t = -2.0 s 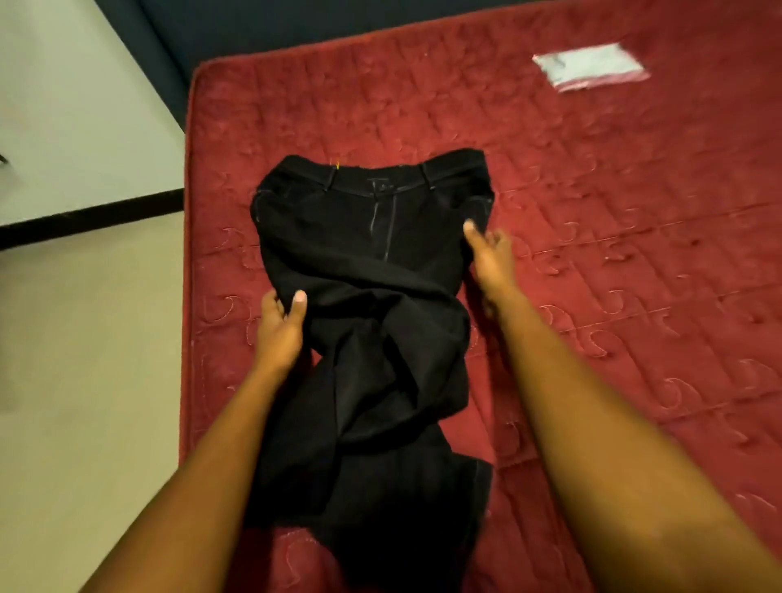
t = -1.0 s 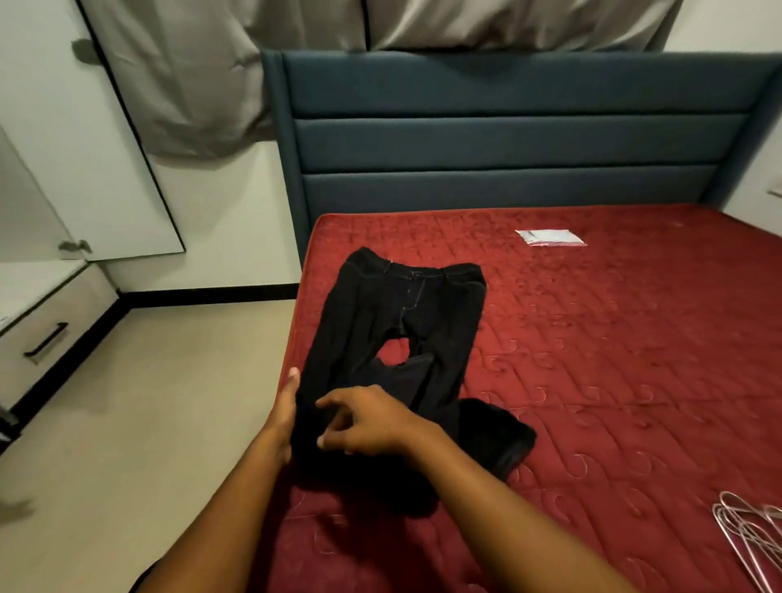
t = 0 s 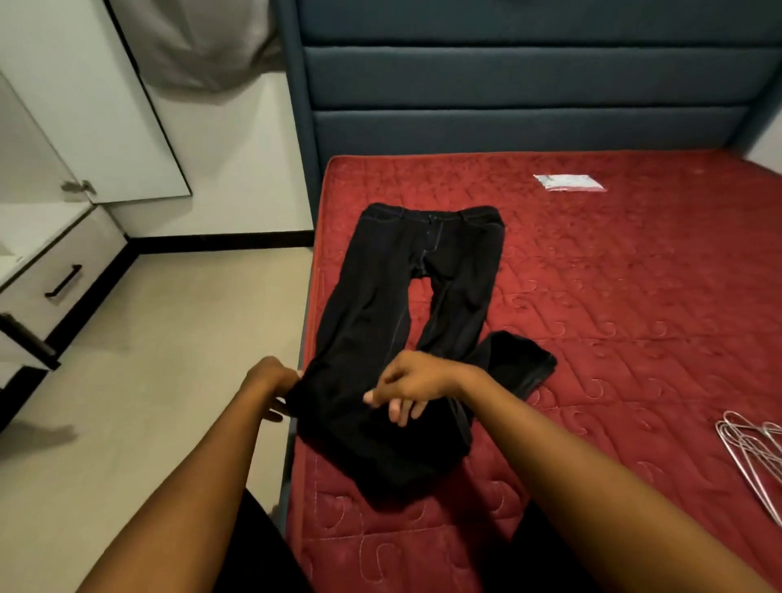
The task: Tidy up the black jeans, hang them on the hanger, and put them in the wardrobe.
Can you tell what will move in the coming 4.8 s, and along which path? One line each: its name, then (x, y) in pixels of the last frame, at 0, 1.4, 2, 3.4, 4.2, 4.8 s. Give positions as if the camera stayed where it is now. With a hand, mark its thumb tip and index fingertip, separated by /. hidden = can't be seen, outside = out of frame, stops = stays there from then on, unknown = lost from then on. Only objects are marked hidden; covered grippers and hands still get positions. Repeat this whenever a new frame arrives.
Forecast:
black jeans: (391, 342) (443, 276) (428, 271) (379, 317) (367, 351) (368, 312)
left hand: (299, 382)/(293, 396) (491, 378)/(502, 372) (395, 271)/(388, 260) (402, 384)/(387, 403) (325, 375)/(323, 382) (363, 244)/(342, 262)
right hand: (368, 401)/(382, 410) (543, 334)/(555, 339) (496, 249)/(498, 259) (463, 310)/(472, 302) (431, 408)/(428, 412) (408, 262)/(414, 272)

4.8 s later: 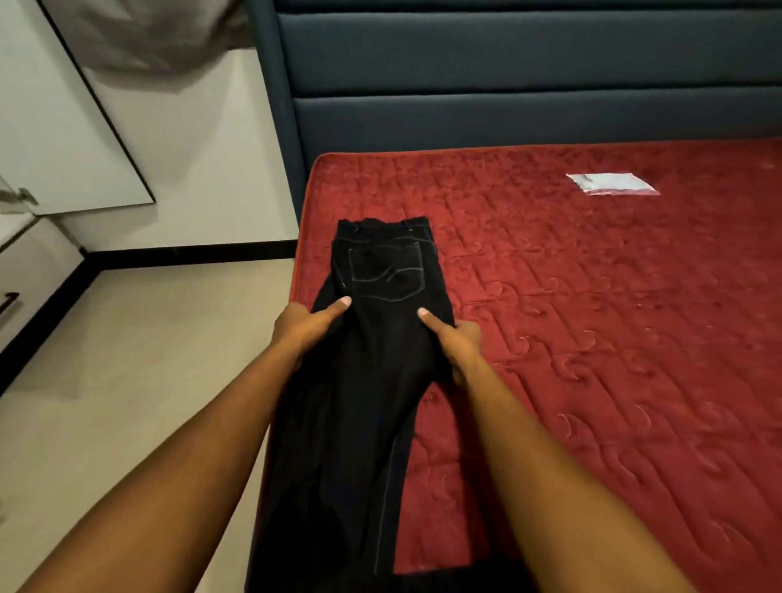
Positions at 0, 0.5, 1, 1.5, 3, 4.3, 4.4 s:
black jeans: (360, 391) (410, 352) (427, 402) (422, 402) (425, 489) (442, 353) (437, 347)
left hand: (351, 296)/(323, 315) (385, 268)/(370, 259) (396, 397)/(360, 373) (333, 458)/(325, 452) outside (432, 380)/(433, 399) (435, 387)/(432, 404)
right hand: (415, 315)/(424, 327) (465, 239)/(474, 253) (486, 344)/(460, 382) (611, 297)/(630, 279) outside (505, 373)/(514, 361) (513, 379)/(538, 320)

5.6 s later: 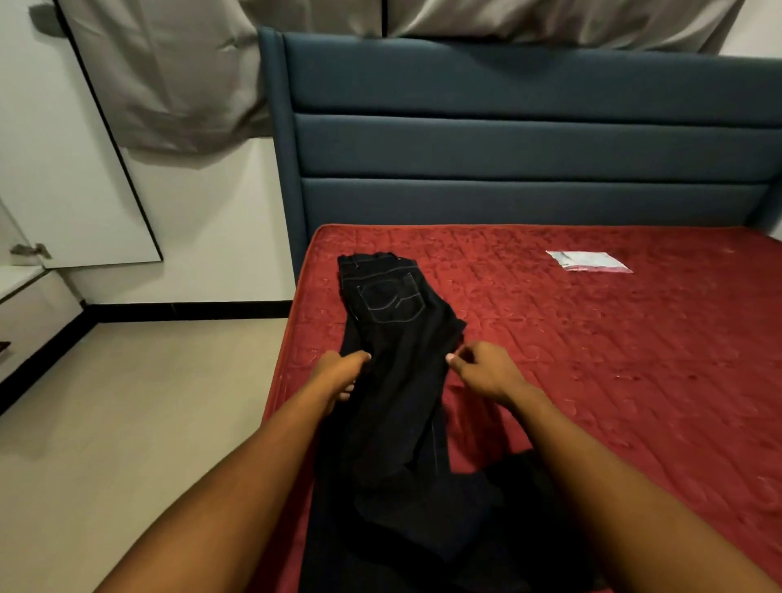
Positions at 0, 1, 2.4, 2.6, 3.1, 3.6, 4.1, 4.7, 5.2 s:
black jeans: (391, 416) (387, 398) (395, 340) (394, 349) (393, 371) (392, 400) (385, 472) (392, 432) (392, 432)
left hand: (369, 356)/(357, 369) (362, 284)/(346, 274) (366, 210)/(373, 223) (362, 258)/(353, 253) (353, 287)/(347, 274) (351, 351)/(336, 336) (339, 464)/(314, 440) outside/(366, 580) outside
right hand: (449, 360)/(463, 374) (454, 280)/(440, 306) (446, 183)/(441, 175) (418, 238)/(426, 228) (451, 295)/(458, 298) (450, 347)/(464, 357) (432, 495)/(454, 492) outside outside

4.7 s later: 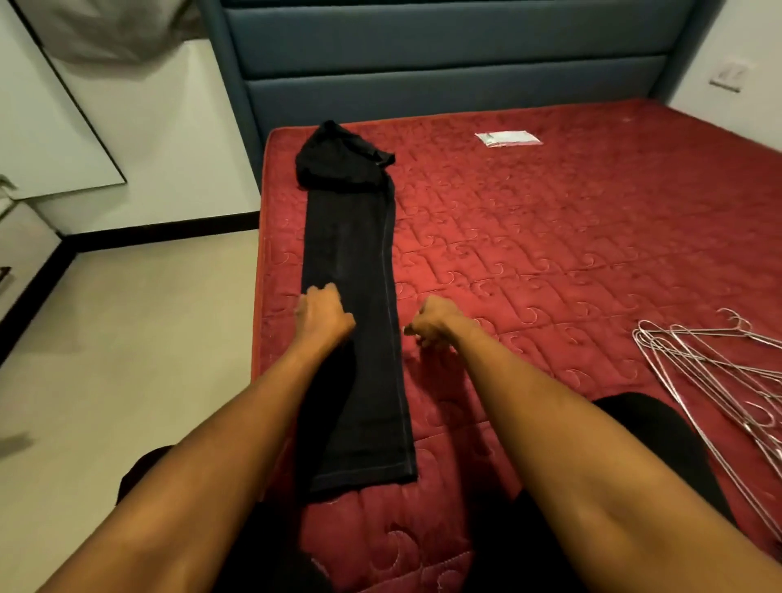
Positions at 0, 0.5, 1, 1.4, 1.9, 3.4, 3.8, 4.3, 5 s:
black jeans: (354, 287) (354, 287) (354, 287) (354, 287) (354, 287) (350, 292) (347, 292) (348, 257) (353, 254)
white wire hanger: hidden hidden (720, 409) (718, 399) (582, 286) (354, 449) (354, 454) (295, 237) (295, 237)
left hand: (347, 316)/(334, 302) (558, 325)/(553, 322) (627, 342)/(628, 334) (614, 330)/(618, 329) (514, 236)/(515, 245) (316, 449)/(302, 443) (331, 490)/(311, 455) (316, 308)/(313, 307) (324, 185)/(313, 187)
right hand: (404, 334)/(418, 337) (615, 317)/(623, 328) (732, 360)/(720, 356) (695, 341)/(699, 342) (533, 230)/(534, 233) (396, 480)/(386, 451) (377, 453)/(389, 439) (379, 306)/(379, 303) (361, 181)/(364, 178)

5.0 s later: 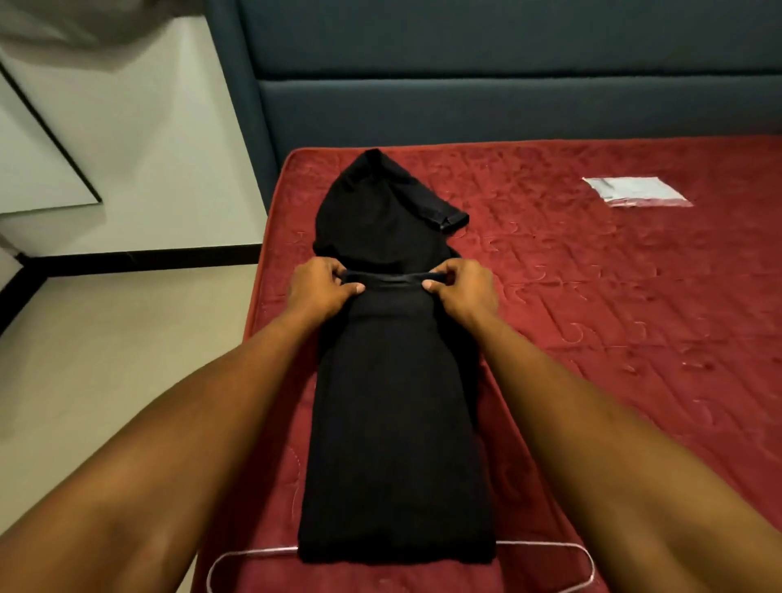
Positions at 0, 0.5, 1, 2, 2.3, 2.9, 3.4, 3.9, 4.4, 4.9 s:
black jeans: (393, 361) (394, 324) (394, 316) (393, 288) (395, 300) (393, 325) (381, 377) (392, 406) (395, 387) (384, 466)
white wire hanger: (397, 572) (397, 572) (397, 572) (397, 572) (397, 572) (397, 572) (408, 486) (412, 513) outside outside
left hand: (362, 284)/(344, 285) (355, 271)/(349, 260) (364, 275)/(341, 257) (352, 239)/(351, 231) (376, 279)/(364, 269) (313, 308)/(317, 314) (286, 477)/(290, 461) (259, 556)/(259, 523) (361, 489)/(350, 496) (323, 516)/(359, 526)
right hand: (426, 281)/(431, 275) (434, 240)/(427, 242) (393, 264)/(404, 254) (421, 214)/(430, 226) (435, 205)/(453, 207) (424, 209)/(427, 200) (375, 461)/(398, 455) (542, 580)/(540, 523) (469, 457)/(488, 440) outside

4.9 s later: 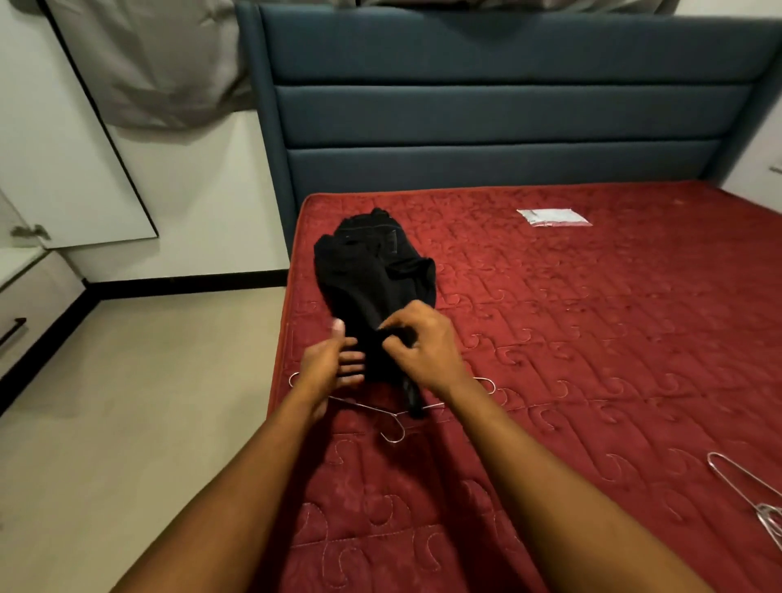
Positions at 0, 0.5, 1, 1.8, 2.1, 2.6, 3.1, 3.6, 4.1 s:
black jeans: (373, 293) (367, 324) (368, 307) (366, 299) (365, 306) (368, 313) (371, 317) (364, 360) (371, 396)
left hand: (346, 325)/(362, 345) (351, 400)/(359, 377) (339, 352)/(333, 337) (332, 399)/(333, 399) (329, 402)/(333, 398) (336, 414)/(335, 425) (353, 401)/(347, 410) (330, 496)/(320, 495) (322, 537)/(289, 541)
right hand: (388, 339)/(380, 330) (399, 385)/(404, 406) (420, 360)/(420, 346) (387, 375)/(381, 370) (396, 403)/(385, 406) (466, 408)/(462, 414) (423, 403)/(428, 411) (422, 504)/(432, 502) (430, 537)/(432, 548)

